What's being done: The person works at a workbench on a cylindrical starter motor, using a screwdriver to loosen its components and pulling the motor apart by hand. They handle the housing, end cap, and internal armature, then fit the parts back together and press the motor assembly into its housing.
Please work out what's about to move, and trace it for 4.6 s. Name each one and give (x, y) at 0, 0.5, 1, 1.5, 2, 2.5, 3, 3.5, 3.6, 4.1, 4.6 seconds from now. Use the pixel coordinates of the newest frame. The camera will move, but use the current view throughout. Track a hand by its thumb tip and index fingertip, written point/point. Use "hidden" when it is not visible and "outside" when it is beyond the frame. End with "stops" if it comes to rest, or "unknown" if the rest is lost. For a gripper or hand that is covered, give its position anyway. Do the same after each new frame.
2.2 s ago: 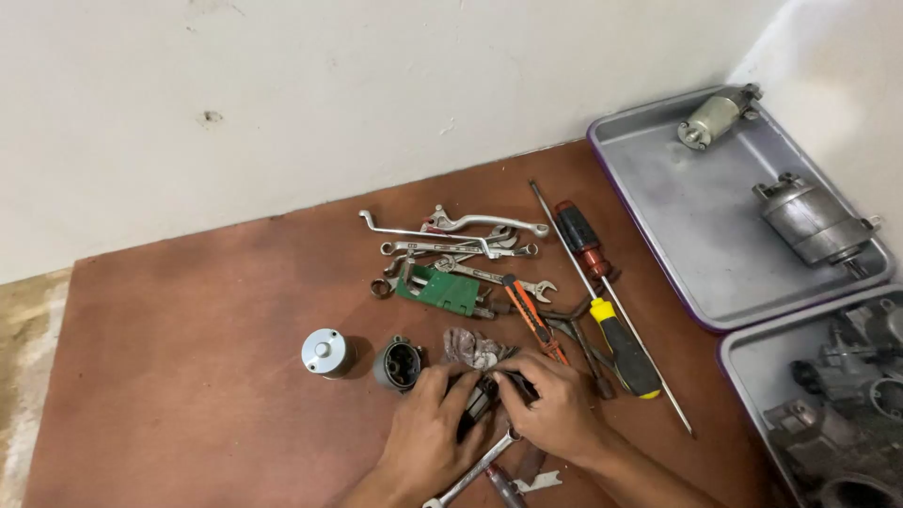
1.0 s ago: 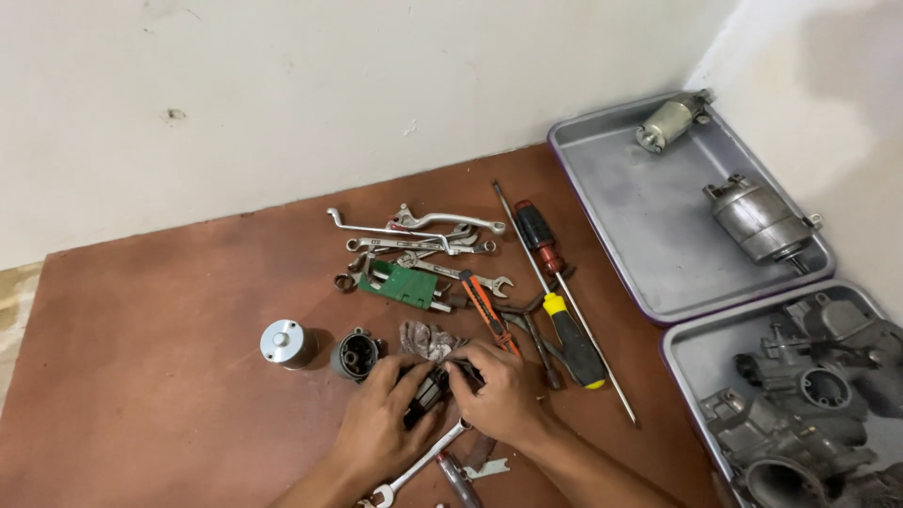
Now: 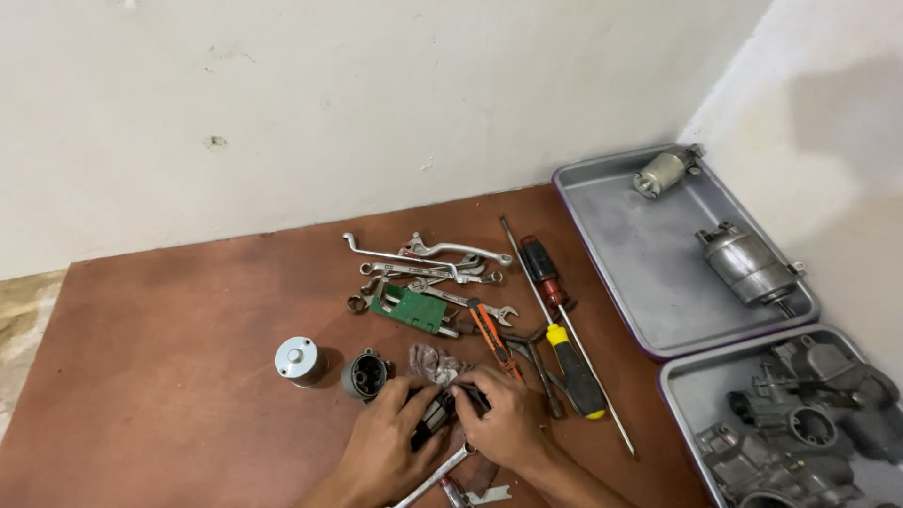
right hand: (459, 392)/(458, 384) (459, 387)/(458, 377) (461, 389)/(460, 379) (462, 400)/(460, 391) (462, 401)/(458, 395) (459, 405)/(454, 396) (460, 399)/(456, 391) (460, 401)/(458, 395) stops

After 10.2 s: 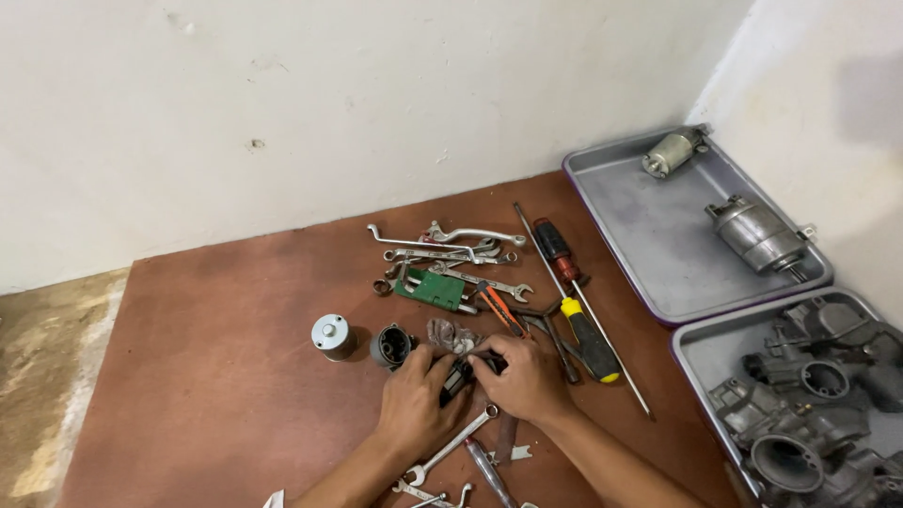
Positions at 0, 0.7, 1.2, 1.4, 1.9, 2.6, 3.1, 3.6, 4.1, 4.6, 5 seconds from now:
left hand: (461, 386)/(450, 355) (463, 388)/(454, 358) (463, 388)/(453, 357) (461, 388)/(452, 356) (463, 390)/(453, 360) (461, 385)/(452, 354) (462, 387)/(451, 357) (463, 388)/(452, 358) (486, 406)/(454, 351) (460, 393)/(451, 360) (467, 393)/(448, 361)

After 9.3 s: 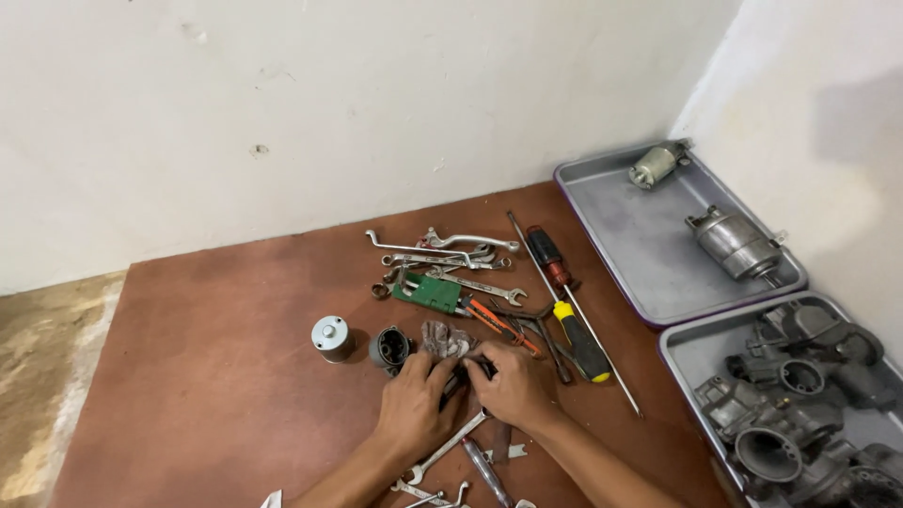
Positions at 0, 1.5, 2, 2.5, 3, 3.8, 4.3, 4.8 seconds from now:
left hand: (459, 391)/(453, 358) (460, 391)/(452, 357) (459, 391)/(451, 358) (460, 392)/(453, 361) (474, 401)/(445, 353) (461, 397)/(449, 364) stops

